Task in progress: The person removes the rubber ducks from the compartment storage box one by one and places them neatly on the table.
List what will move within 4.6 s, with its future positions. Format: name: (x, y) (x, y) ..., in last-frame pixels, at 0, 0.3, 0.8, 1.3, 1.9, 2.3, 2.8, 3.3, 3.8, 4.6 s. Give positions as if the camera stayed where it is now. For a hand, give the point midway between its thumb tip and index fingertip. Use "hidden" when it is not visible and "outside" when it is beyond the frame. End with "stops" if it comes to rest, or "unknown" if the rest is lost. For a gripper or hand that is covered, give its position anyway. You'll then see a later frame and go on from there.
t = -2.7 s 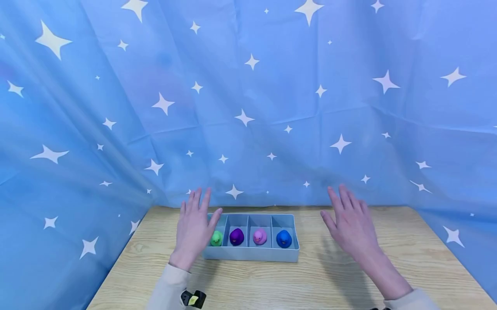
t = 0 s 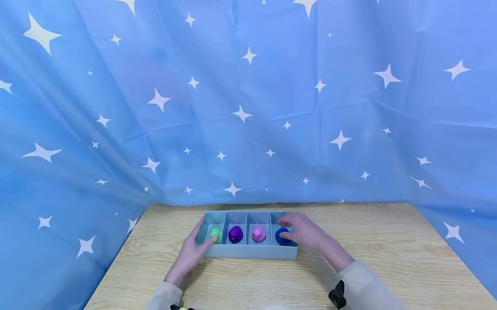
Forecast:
blue rubber duck: (283, 236) (283, 236) (283, 236) (283, 235) (282, 236) (280, 235) (280, 229) (287, 222) (303, 218) (313, 233)
right hand: (284, 231) (285, 231) (286, 231) (288, 236) (285, 238) (282, 234) (284, 225) (292, 218) (310, 215) (318, 233)

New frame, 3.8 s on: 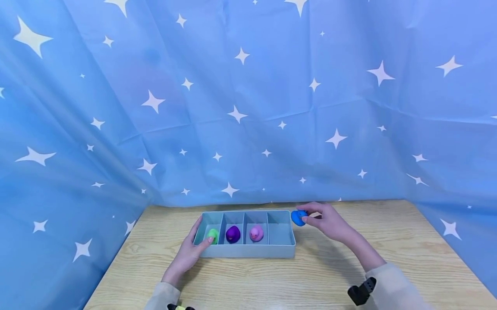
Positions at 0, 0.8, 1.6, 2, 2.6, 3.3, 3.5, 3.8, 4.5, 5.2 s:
blue rubber duck: (299, 218) (310, 232) stops
right hand: (306, 214) (315, 232) (314, 234) (313, 229) (292, 209) (259, 219) (256, 224) (255, 228) (256, 232) (258, 233)

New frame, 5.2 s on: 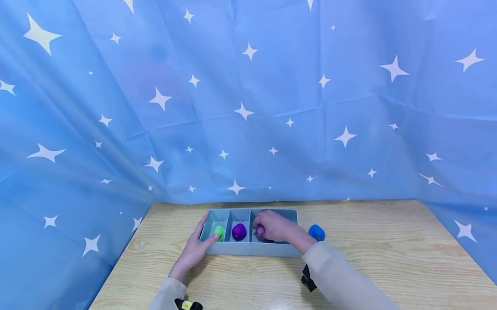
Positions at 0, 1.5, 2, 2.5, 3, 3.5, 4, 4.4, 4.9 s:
pink rubber duck: (261, 231) (278, 218) (308, 220) (331, 227) (340, 232) (339, 234) stops
right hand: (264, 231) (281, 216) (311, 218) (335, 224) (346, 234) (344, 237) (339, 237) stops

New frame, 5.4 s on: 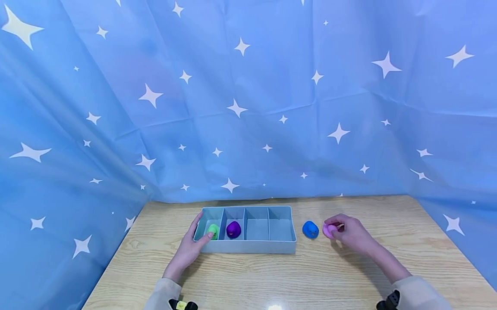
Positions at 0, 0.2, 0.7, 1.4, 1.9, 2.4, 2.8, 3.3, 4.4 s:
right hand: (334, 229) (334, 228) (333, 212) (286, 205) (249, 215) (232, 221) (231, 225) (232, 227) (235, 233)

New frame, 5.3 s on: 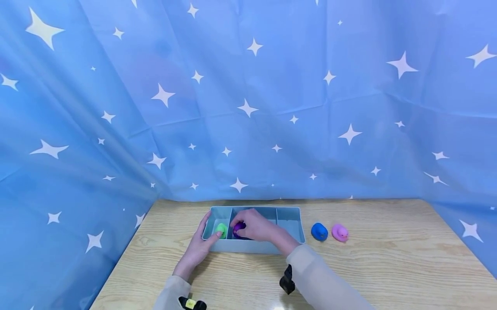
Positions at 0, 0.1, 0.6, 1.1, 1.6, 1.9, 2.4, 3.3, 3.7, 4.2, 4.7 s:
purple rubber duck: (240, 229) (241, 228) (249, 222) (277, 223) (316, 224) (335, 221) (354, 221) (363, 233) stops
right hand: (239, 231) (241, 230) (253, 221) (281, 225) (322, 224) (341, 223) (362, 222) (371, 235) stops

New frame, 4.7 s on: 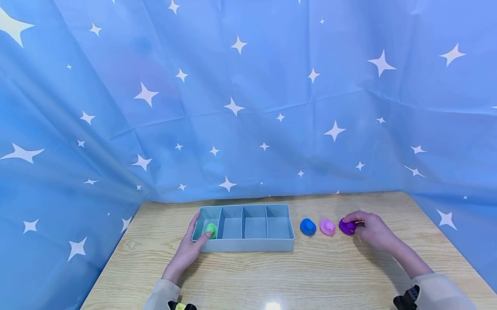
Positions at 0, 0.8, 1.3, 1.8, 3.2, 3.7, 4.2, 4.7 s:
right hand: (356, 228) (327, 206) (284, 205) (250, 215) (211, 225) (213, 229) stops

